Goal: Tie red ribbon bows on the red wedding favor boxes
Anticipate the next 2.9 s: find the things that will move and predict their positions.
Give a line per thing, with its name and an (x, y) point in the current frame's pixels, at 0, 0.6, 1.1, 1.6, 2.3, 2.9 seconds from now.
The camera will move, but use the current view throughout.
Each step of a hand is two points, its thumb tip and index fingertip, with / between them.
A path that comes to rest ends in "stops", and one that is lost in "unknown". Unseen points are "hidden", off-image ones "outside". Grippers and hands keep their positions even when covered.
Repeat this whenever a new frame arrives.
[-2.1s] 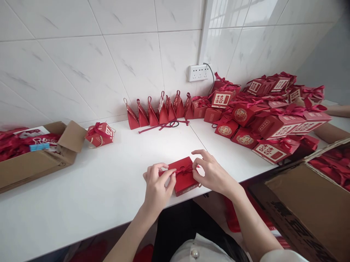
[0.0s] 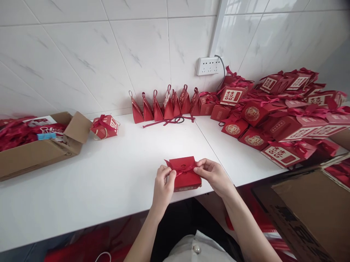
red satin ribbon bow: (184, 169) (184, 170) (185, 172) (186, 172) (192, 172) (192, 172)
left hand: (174, 170)/(173, 180) (172, 170)/(171, 181) (171, 172)/(168, 184) (170, 171)/(168, 169) (188, 171)/(187, 173) (188, 171)/(186, 174)
right hand: (194, 168)/(197, 168) (195, 169)/(200, 169) (197, 170)/(203, 170) (209, 167)/(206, 166) (195, 166)/(197, 171) (198, 172)/(198, 174)

